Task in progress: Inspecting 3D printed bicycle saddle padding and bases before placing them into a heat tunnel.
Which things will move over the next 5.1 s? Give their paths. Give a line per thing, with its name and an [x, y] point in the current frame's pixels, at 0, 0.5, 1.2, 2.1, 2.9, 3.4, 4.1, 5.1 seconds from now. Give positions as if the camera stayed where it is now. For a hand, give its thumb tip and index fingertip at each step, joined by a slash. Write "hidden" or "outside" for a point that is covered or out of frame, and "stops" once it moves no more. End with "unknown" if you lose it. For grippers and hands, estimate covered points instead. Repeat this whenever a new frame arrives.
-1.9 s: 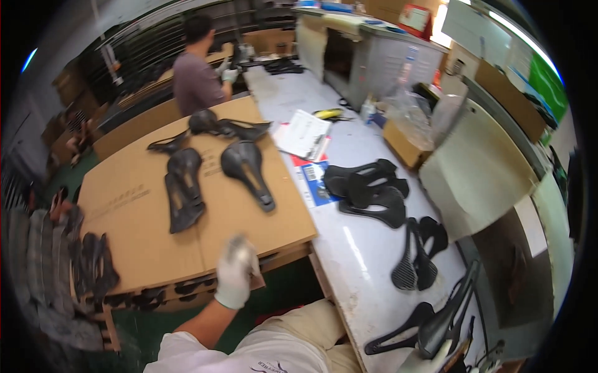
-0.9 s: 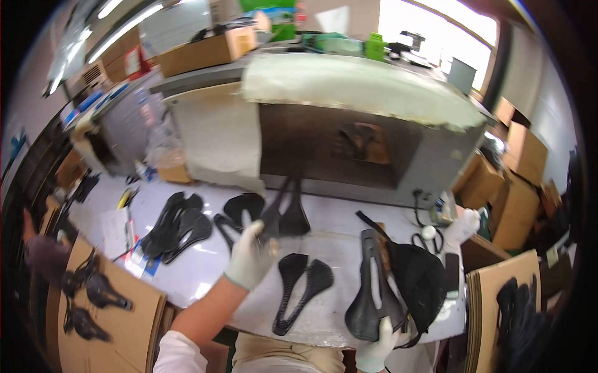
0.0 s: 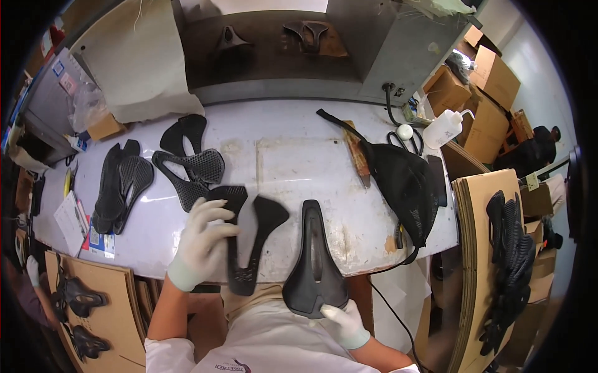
black saddle base: [315, 266] [299, 272] [301, 270] [298, 272] [298, 285] stops
black honeycomb saddle padding: [248, 238] [165, 228] [301, 256] [300, 264] [298, 273] [304, 275] [303, 276] [299, 273]
left hand: [222, 241]/[233, 230] [167, 263]/[147, 233] [287, 269]/[286, 229] [285, 271]/[287, 235] [295, 259]/[296, 223] [294, 249]/[303, 219] [296, 245]/[303, 219] [286, 269]/[291, 237]
right hand: [325, 308]/[313, 294] [316, 338]/[309, 336] [318, 265]/[321, 230] [312, 275]/[316, 242] [306, 267]/[314, 236] [319, 329]/[311, 303] [320, 330]/[312, 304] [316, 320]/[313, 296]

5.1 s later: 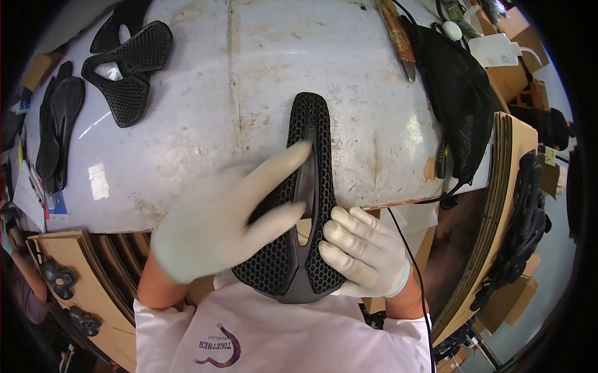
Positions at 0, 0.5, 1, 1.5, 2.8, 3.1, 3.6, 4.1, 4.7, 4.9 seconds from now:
black saddle base: [303, 219] [299, 223] [298, 223] [296, 216] [289, 224] [280, 248] [292, 290] [277, 290] [281, 292] [272, 289]
black honeycomb saddle padding: [301, 207] [292, 211] [294, 210] [295, 204] [285, 215] [277, 243] [290, 288] [277, 287] [288, 315] [278, 317]
left hand: [280, 205]/[288, 147] [235, 301]/[252, 233] [264, 299]/[269, 245] [263, 304]/[272, 249] [279, 166]/[276, 132] [275, 236]/[264, 174] [286, 296]/[279, 234] [271, 288]/[270, 240] [271, 310]/[282, 293] [274, 313]/[276, 290]
right hand: [327, 281]/[322, 245] [325, 278]/[320, 244] [328, 266]/[319, 246] [326, 266]/[315, 246] [324, 258]/[309, 253] [319, 287]/[306, 275] [302, 265]/[286, 248] [288, 308]/[274, 242] [279, 336]/[303, 305] [269, 336]/[301, 310]

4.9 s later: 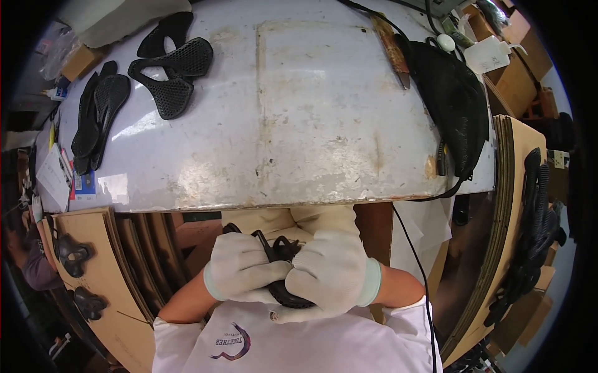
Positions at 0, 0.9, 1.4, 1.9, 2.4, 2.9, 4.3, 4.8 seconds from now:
black saddle base: [283, 266] [269, 262] [241, 243] [242, 251] [260, 240] [266, 250] [260, 250] [258, 270]
black honeycomb saddle padding: [285, 294] [263, 289] [182, 239] [261, 272] [242, 253] [253, 263] [254, 270] [252, 290]
left hand: [282, 295]/[286, 269] [274, 296]/[273, 266] [273, 275]/[279, 255] [273, 296]/[247, 273] [162, 276]/[194, 238] [184, 275]/[206, 244] [174, 283]/[203, 255] [196, 329]/[211, 278]
right hand: [275, 309]/[308, 285] [264, 318]/[294, 288] [278, 296]/[307, 276] [288, 286]/[322, 272] [346, 260]/[350, 244] [348, 287]/[354, 255] [295, 291]/[307, 243] [293, 290]/[310, 252]

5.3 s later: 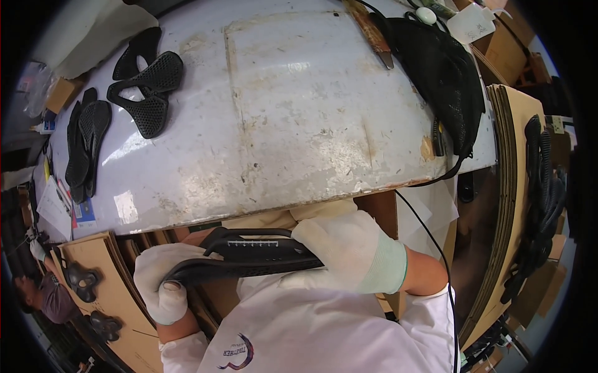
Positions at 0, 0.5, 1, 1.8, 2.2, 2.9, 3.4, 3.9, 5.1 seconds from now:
black saddle base: [252, 252] [273, 221] [272, 215] [266, 214] [264, 205] [257, 206] [263, 184] [238, 173] [221, 193]
black honeycomb saddle padding: [245, 269] [277, 255] [273, 248] [268, 246] [264, 236] [255, 235] [255, 173] [250, 171] [227, 180]
left hand: [179, 288]/[203, 258] [234, 271]/[250, 238] [243, 265]/[247, 242] [243, 258]/[231, 238] [259, 253]/[234, 223] [267, 249]/[222, 229] [240, 229]/[182, 148] [279, 263]/[226, 167] [249, 231]/[187, 159]
right hand: [288, 288]/[307, 242] [294, 264]/[343, 231] [302, 252]/[349, 232] [290, 249]/[337, 234] [285, 247]/[337, 219] [278, 243]/[328, 220] [304, 195]/[329, 173] [271, 222]/[267, 200] [288, 243]/[254, 225]

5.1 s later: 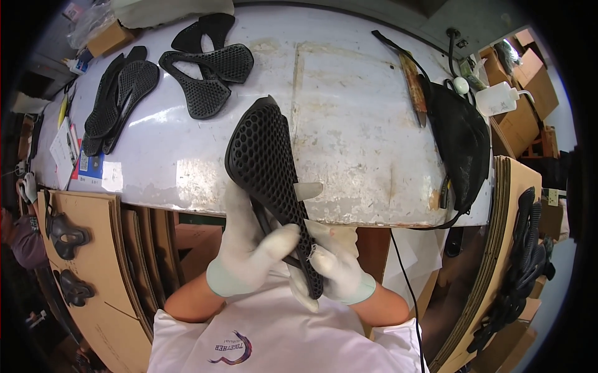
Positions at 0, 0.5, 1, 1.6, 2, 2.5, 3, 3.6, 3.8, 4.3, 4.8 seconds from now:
black saddle base: [266, 191] [274, 193] [284, 208] [302, 255] [298, 268] [295, 259] [291, 257] [311, 231] stops
black honeycomb saddle padding: [276, 182] [283, 183] [290, 197] [297, 266] [295, 283] [292, 278] [280, 281] [326, 259] [335, 261] [337, 264] [336, 266]
left hand: [288, 232]/[244, 150] [284, 257]/[258, 156] [295, 249]/[288, 201] [267, 295]/[297, 268] [270, 308]/[281, 279] [275, 294]/[277, 266] [276, 294]/[280, 265] [317, 284]/[321, 244] [318, 286]/[325, 245] [319, 283]/[322, 254] [318, 284]/[317, 256]
right hand: [321, 251]/[278, 229] [311, 247]/[285, 255] [294, 278]/[299, 228] [336, 282]/[336, 255] [321, 309]/[325, 277] [311, 303]/[315, 260] [305, 294]/[307, 264] [317, 271]/[342, 235] [322, 268]/[348, 238] [334, 269]/[347, 245] [334, 271]/[344, 258]

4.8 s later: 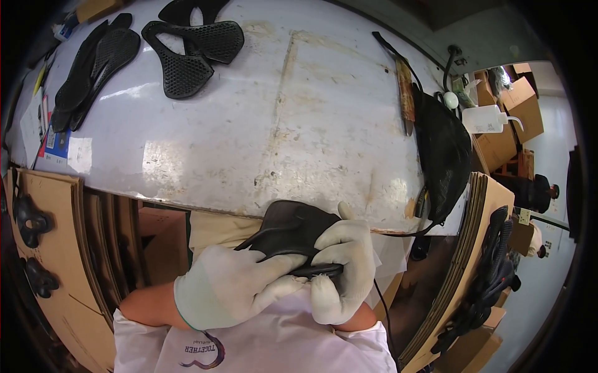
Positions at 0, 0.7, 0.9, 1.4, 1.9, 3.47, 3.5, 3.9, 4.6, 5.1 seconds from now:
black saddle base: [288, 235] [286, 234] [288, 235] [291, 233] [289, 227] [280, 279] [281, 279] [289, 283] [283, 263] [290, 262]
black honeycomb saddle padding: [311, 271] [294, 272] [294, 278] [311, 267] [295, 253] [286, 275] [286, 275] [283, 278] [282, 272] [288, 271]
left hand: [292, 289]/[291, 260] [291, 293]/[288, 260] [294, 299]/[288, 260] [289, 281]/[293, 253] [277, 273]/[285, 241] [260, 275]/[267, 247] [259, 275]/[267, 247] [274, 295]/[279, 259] [269, 261]/[267, 229] [281, 264]/[277, 224]
right hand: [310, 277]/[321, 264] [320, 269]/[315, 259] [298, 274]/[316, 260] [293, 283]/[315, 251] [288, 261]/[320, 219] [285, 294]/[299, 278] [284, 295]/[298, 279] [295, 291]/[307, 277] [306, 238]/[302, 236] [306, 260]/[311, 223]

